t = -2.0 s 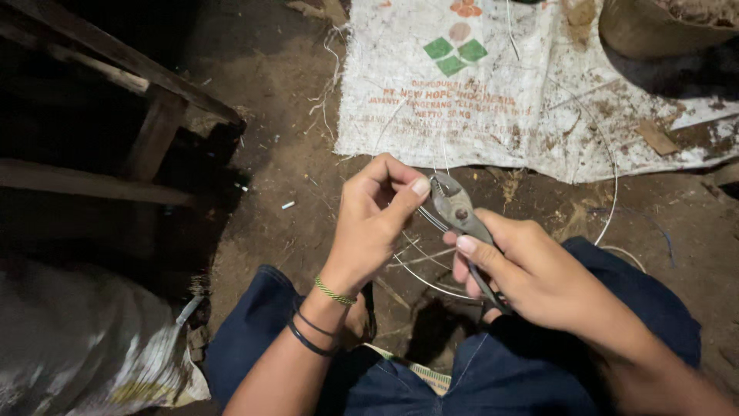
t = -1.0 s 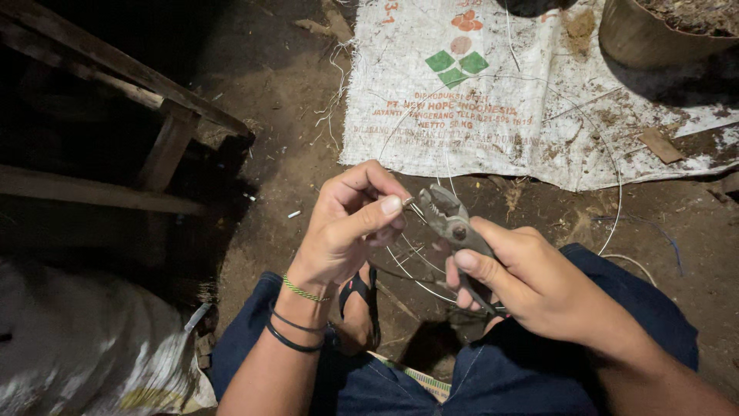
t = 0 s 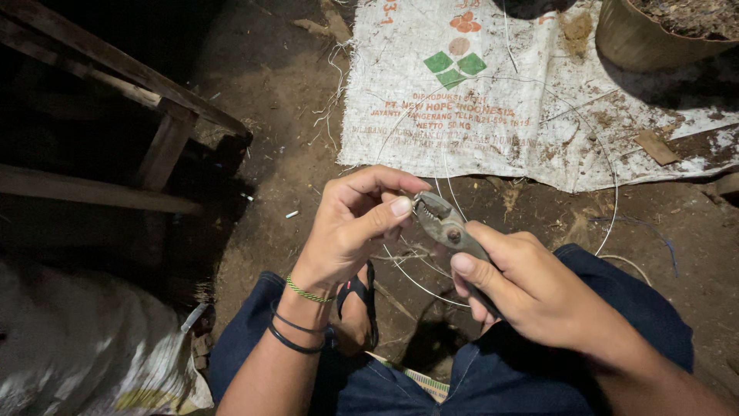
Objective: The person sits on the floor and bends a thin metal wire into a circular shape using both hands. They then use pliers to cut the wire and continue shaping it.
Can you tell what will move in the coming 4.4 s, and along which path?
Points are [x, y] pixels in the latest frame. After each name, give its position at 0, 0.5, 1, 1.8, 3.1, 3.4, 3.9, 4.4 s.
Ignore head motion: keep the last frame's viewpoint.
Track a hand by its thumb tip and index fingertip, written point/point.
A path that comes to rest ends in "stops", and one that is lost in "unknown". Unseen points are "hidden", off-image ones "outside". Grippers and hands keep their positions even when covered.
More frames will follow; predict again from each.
grey metal slip-joint pliers: [458, 242] [463, 244] [468, 262] [462, 205] [464, 221] [560, 209] outside hidden
twine-wrapped wire loop: [406, 254] [409, 248] [410, 257] [431, 234] [442, 243] [436, 244] [439, 264] [468, 248]
left hand: [408, 205]/[422, 189] [410, 209]/[423, 192] [410, 220]/[419, 209] [429, 205]/[424, 200] [437, 216]/[431, 214] [399, 179]/[396, 176] [345, 188]/[347, 193] [302, 155]/[312, 163]
right hand: [454, 259]/[461, 279] [462, 263]/[465, 276] [464, 281]/[463, 307] [491, 244]/[480, 182] [486, 248]/[478, 216] [567, 234]/[569, 210] outside outside

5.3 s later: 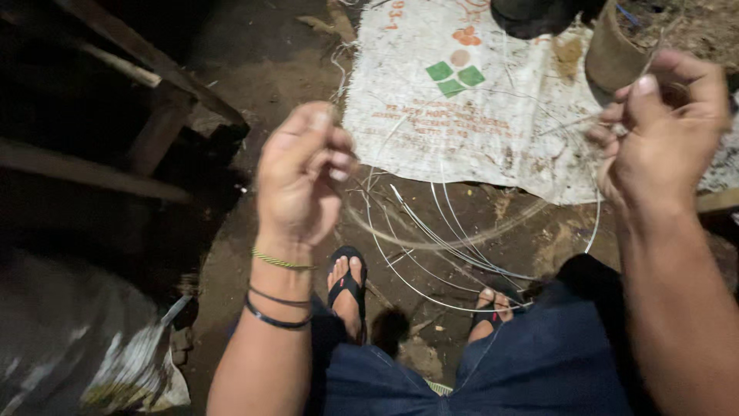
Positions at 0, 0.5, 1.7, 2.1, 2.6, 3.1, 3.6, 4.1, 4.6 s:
twine-wrapped wire loop: [445, 245] [427, 258] [426, 228] [394, 200] [479, 202] [471, 223] [488, 221] [518, 253] [497, 217]
left hand: [315, 116]/[328, 116] [399, 189]/[398, 188] [409, 225]/[405, 219] [422, 237]/[429, 220] [475, 280]/[497, 249] [445, 248]/[451, 244] [446, 222]/[439, 218] [445, 223]/[443, 223] [456, 231]/[451, 226]
right hand: [637, 76]/[655, 56] [468, 185]/[462, 176] [456, 215]/[443, 222] [474, 225]/[466, 213] outside outside outside unknown

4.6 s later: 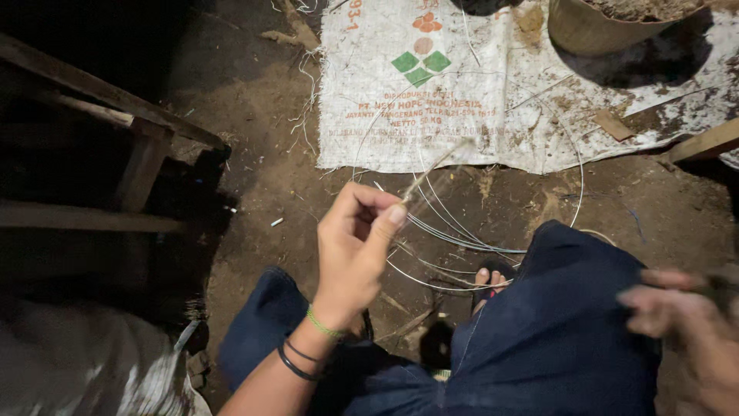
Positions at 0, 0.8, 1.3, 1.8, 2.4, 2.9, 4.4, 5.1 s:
grey metal slip-joint pliers: hidden [447, 229] [465, 244] [475, 265] [456, 248] [453, 227] outside outside
twine-wrapped wire loop: [436, 191] [412, 187] [419, 187] [418, 191] [434, 205] [443, 188] [422, 209] [418, 175]
left hand: [399, 210]/[394, 207] [418, 234]/[410, 226] [434, 262]/[424, 254] [449, 287]/[434, 280] [429, 256]/[420, 253] [381, 208]/[385, 208] [367, 187]/[375, 188] [348, 161]/[360, 165]
right hand: [620, 287]/[605, 261] [471, 246]/[439, 203] [452, 246]/[454, 224] [438, 259]/[453, 243] [436, 242]/[433, 210] [450, 244]/[438, 208] outside outside

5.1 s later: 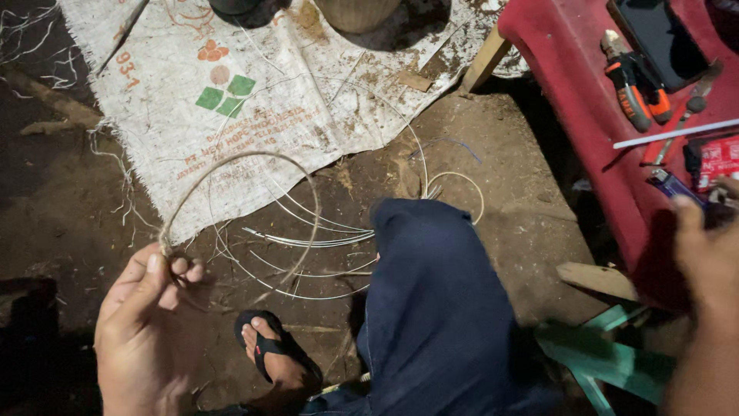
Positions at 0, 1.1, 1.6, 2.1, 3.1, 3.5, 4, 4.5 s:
twine-wrapped wire loop: [240, 229] [256, 226] [233, 207] [230, 208] [214, 233] [222, 230] [237, 233] [257, 242]
orange and black wire cutters: [632, 81] [622, 78] hidden hidden [256, 316] [270, 309] [270, 308] [284, 312]
left hand: [145, 260]/[164, 255] [167, 253]/[184, 251] [134, 262]/[148, 248] [143, 246]/[159, 237] [131, 274]/[153, 269] [142, 270]/[159, 264] [160, 275]/[177, 271] [206, 289]/[218, 284]
right hand: [686, 204]/[715, 204] [664, 95]/[683, 89] unknown

